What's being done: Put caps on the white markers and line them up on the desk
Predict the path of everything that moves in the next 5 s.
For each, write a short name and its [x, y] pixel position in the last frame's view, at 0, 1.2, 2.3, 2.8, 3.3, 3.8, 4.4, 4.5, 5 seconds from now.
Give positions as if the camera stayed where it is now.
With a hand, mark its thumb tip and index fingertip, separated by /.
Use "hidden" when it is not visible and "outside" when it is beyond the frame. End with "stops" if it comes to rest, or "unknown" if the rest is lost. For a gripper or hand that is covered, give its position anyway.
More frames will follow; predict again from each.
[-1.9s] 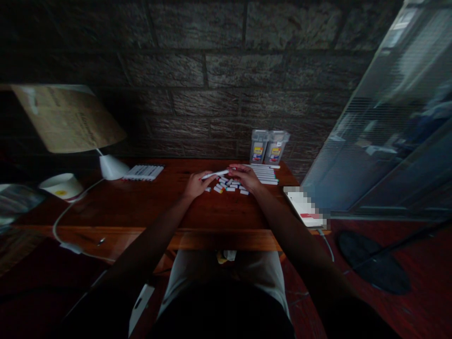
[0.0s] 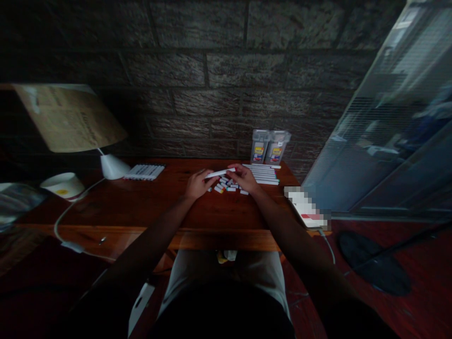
white marker: [220, 172] [223, 179] [231, 166] [231, 168] [228, 173] [224, 176] [221, 175] [222, 176] [221, 172]
left hand: [217, 178]/[216, 175] [221, 182]/[220, 178] [211, 173]/[210, 165] [211, 173]/[210, 168] [212, 174]/[212, 167] [218, 178]/[218, 172] [219, 179]/[217, 172] [220, 180]/[219, 173] [216, 176]/[215, 173]
right hand: [225, 174]/[227, 169] [221, 182]/[220, 180] [231, 168]/[229, 170] [228, 170]/[229, 175] [228, 171]/[230, 180] [224, 176]/[227, 180] [229, 173]/[229, 171] [228, 174]/[229, 172] [228, 170]/[229, 168]

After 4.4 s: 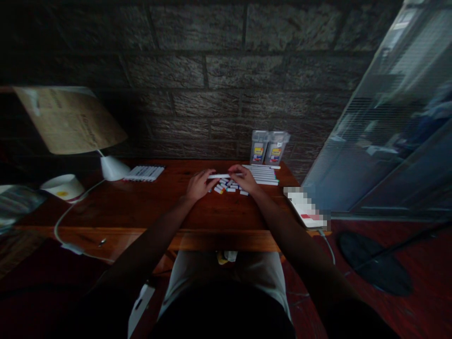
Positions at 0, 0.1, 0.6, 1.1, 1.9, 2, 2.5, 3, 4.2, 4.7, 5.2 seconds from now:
right hand: [229, 174]/[229, 172] [228, 175]/[229, 172] [229, 171]/[230, 168] [229, 170]/[229, 173] [229, 171]/[230, 178] [229, 169]/[231, 180] [231, 167]/[228, 174] [224, 176]/[225, 184] [224, 174]/[231, 184] [224, 175]/[228, 183] [230, 166]/[232, 170]

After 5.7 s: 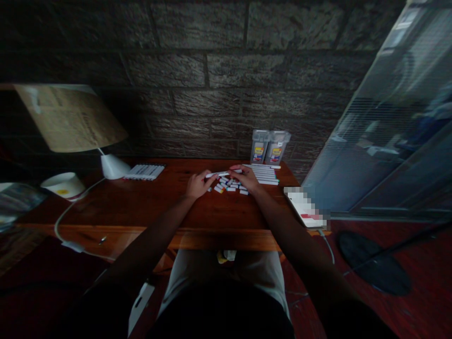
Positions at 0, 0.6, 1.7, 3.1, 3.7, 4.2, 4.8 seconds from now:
left hand: [216, 176]/[213, 177] [219, 180]/[216, 178] [217, 177]/[215, 175] [219, 179]/[216, 176] [219, 180]/[219, 174] [217, 179]/[218, 169] [213, 174]/[211, 163]
right hand: [227, 171]/[229, 169] [228, 171]/[228, 172] [228, 169]/[229, 170] [227, 171]/[227, 174] [223, 177]/[222, 177] unknown

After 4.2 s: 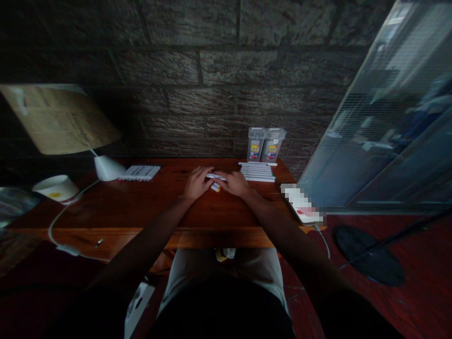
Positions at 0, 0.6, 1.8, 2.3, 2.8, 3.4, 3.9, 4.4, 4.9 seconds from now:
white marker: [218, 177] [223, 169] [218, 173] [219, 176] [218, 174] stops
left hand: [214, 178]/[214, 169] [210, 173]/[207, 162] [214, 177]/[210, 167] [216, 179]/[213, 174] stops

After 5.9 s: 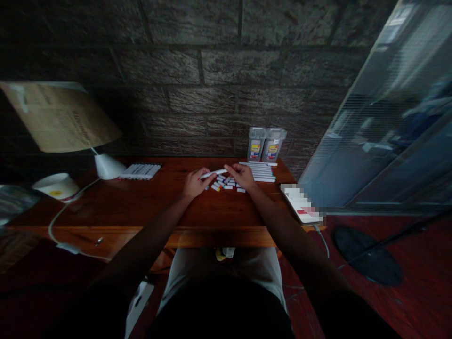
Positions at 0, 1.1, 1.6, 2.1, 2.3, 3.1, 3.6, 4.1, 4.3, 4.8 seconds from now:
white marker: [215, 172] [218, 173] [220, 172] [223, 168] [224, 168] [231, 166] [231, 166] [233, 168] stops
left hand: [215, 175]/[211, 175] [216, 176]/[213, 173] [216, 177]/[215, 174] [215, 175]/[213, 173] [216, 177]/[214, 174] [218, 180]/[218, 177] [221, 184]/[220, 180] [221, 184]/[220, 180] [221, 184]/[219, 180] [222, 188]/[219, 180]
right hand: [225, 165]/[230, 175] [225, 165]/[230, 176] [222, 172]/[222, 168] [230, 162]/[233, 167] [229, 162]/[232, 159] [237, 157]/[243, 153] [228, 164]/[242, 151] [230, 163]/[242, 152] [229, 164]/[241, 152] [227, 167]/[237, 152]

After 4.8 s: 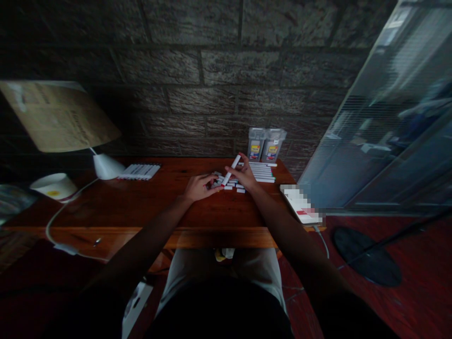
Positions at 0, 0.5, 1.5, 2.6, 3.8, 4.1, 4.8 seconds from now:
white marker: [232, 170] [231, 171] [230, 175] [226, 169] [220, 174] [219, 173] [255, 179]
left hand: [221, 188]/[218, 180] [222, 190]/[218, 182] [224, 193]/[218, 188] [213, 177]/[212, 173] [211, 176]/[211, 173] stops
right hand: [226, 167]/[237, 153] [226, 169]/[235, 155] [228, 168]/[233, 157] [233, 164]/[238, 158] [223, 176]/[224, 174] [224, 175]/[218, 171] [256, 170]/[251, 167]

